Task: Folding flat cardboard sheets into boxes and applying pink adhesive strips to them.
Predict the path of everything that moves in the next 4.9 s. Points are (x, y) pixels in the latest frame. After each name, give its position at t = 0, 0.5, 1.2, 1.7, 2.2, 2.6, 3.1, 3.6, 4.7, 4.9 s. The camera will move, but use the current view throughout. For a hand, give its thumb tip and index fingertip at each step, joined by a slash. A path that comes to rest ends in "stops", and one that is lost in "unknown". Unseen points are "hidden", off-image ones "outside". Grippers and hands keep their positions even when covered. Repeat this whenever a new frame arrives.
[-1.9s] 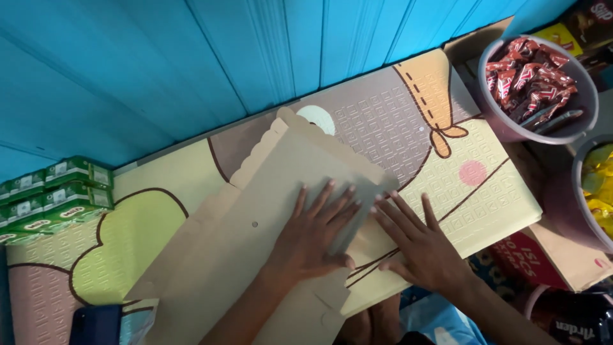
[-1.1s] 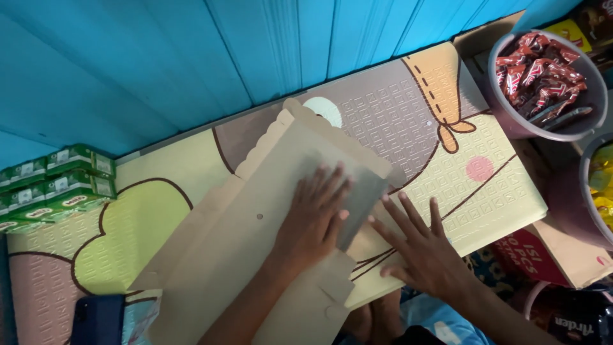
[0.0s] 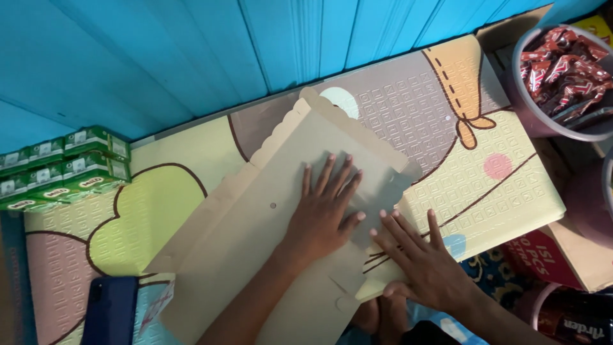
left hand: (361, 216)/(359, 174) (359, 218)/(361, 176) (360, 213)/(362, 180) (371, 216)/(365, 184) (362, 209)/(364, 183) (360, 213)/(363, 183) (360, 213)/(362, 184) (358, 207)/(363, 184) (356, 207)/(364, 191) (357, 208)/(365, 191)
right hand: (383, 294)/(374, 232) (377, 295)/(371, 229) (383, 240)/(397, 187) (384, 228)/(398, 179) (383, 232)/(398, 184) (378, 231)/(394, 184) (373, 239)/(390, 192) (368, 249)/(383, 199) (359, 262)/(377, 210) (357, 267)/(374, 214)

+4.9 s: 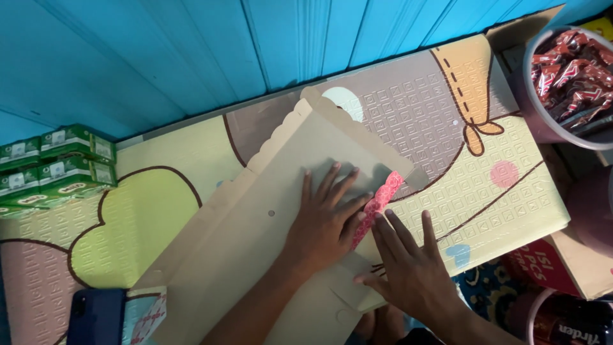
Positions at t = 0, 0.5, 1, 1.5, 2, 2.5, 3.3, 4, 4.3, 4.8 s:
flat cardboard box blank with pink printed side: (273, 243) (273, 244) (273, 245) (274, 245) (274, 245) (274, 244) (274, 240) (277, 241) (269, 246) (269, 262)
left hand: (360, 217)/(368, 199) (361, 217)/(369, 200) (359, 218)/(368, 201) (360, 220)/(368, 202) (359, 221)/(368, 200) (359, 219)/(367, 201) (343, 201)/(350, 195) (332, 193)/(336, 187) (334, 198)/(323, 217) (335, 215)/(342, 206)
right hand: (357, 278)/(376, 223) (356, 284)/(373, 230) (355, 283)/(371, 230) (354, 290)/(364, 239) (349, 296)/(357, 249) (343, 304)/(354, 253) (362, 299)/(367, 233) (345, 281)/(355, 219) (357, 282)/(363, 227) (361, 247)/(369, 225)

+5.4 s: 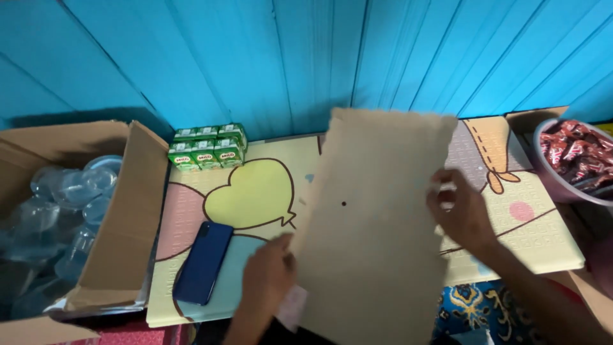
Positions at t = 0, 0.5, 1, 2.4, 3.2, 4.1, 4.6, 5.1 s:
flat cardboard box blank with pink printed side: (374, 235) (401, 221) (430, 268) (425, 266) (426, 269) (426, 269) (418, 266) (412, 260)
right hand: (432, 200)/(436, 183) (418, 137)/(416, 110) (380, 220)/(363, 207) (359, 233)/(353, 231) (374, 232)/(369, 229) (390, 232)/(384, 230) (349, 232)/(341, 213) (330, 241)/(320, 235)

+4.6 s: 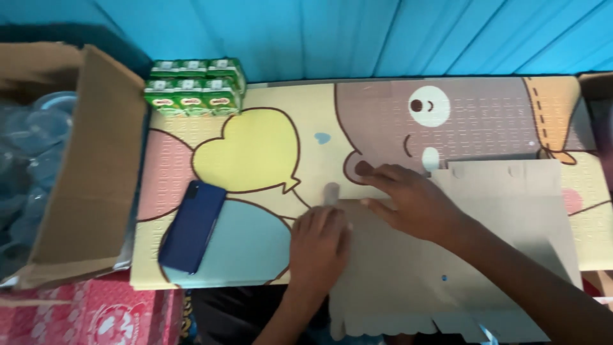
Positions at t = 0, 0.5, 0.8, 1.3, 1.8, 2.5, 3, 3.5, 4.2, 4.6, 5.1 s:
flat cardboard box blank with pink printed side: (450, 255) (443, 247) stops
left hand: (349, 232)/(344, 216) (334, 235)/(324, 212) (328, 220)/(320, 203) (335, 196)/(316, 178) (337, 197)/(318, 177) (337, 195)/(316, 177) (337, 197)/(315, 174) (336, 200)/(313, 172) (336, 200)/(313, 171) (333, 199)/(314, 172) (339, 198)/(314, 172)
right hand: (370, 204)/(362, 180) (345, 211)/(334, 203) (350, 219)/(337, 209) stops

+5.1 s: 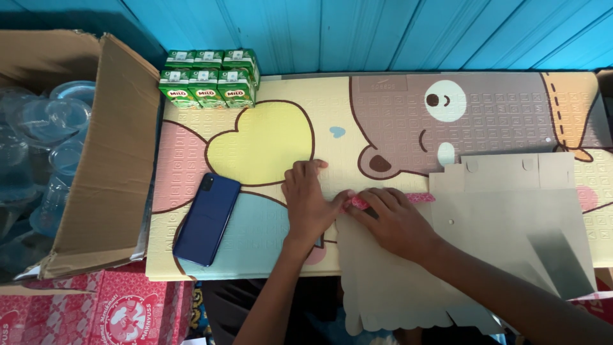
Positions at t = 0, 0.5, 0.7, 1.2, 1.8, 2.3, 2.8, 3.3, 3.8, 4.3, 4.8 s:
flat cardboard box blank with pink printed side: (460, 244) (459, 245) (459, 244) (460, 245) (460, 245) (477, 235) (479, 230) stops
left hand: (352, 195)/(327, 168) (340, 187)/(326, 168) (349, 188)/(326, 169) (352, 195)/(326, 170) (341, 187)/(326, 170) (329, 269)/(337, 250) (343, 261)/(351, 243) (353, 237)/(349, 233) (362, 239)/(344, 222) (357, 240)/(342, 220) (358, 238)/(341, 225)
right hand: (364, 217)/(352, 210) (364, 219)/(352, 211) (365, 219)/(351, 211) (363, 218)/(351, 210) (365, 221)/(352, 212) (398, 170)/(381, 153) (369, 240)/(364, 234) (368, 249)/(368, 240) (370, 230)/(371, 235) (367, 231)/(370, 231) (364, 231)/(369, 231)

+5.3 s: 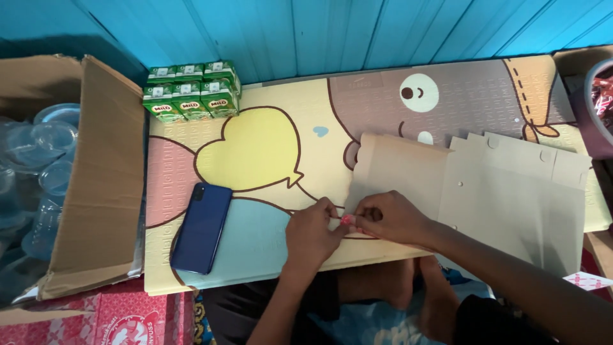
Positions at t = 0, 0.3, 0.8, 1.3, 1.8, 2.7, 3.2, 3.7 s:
flat cardboard box blank with pink printed side: (466, 212) (467, 211) (478, 206) (475, 204) stops
left hand: (348, 230)/(335, 221) (332, 227)/(330, 218) (382, 172)/(388, 162) (383, 158)/(379, 138) (382, 157)/(380, 142) stops
right hand: (357, 223)/(360, 223) (358, 220)/(363, 219) (409, 157)/(406, 133) (413, 152)/(411, 147) (386, 153)/(388, 142) (433, 145)/(412, 145) (448, 143)/(425, 145) (454, 142)/(435, 145)

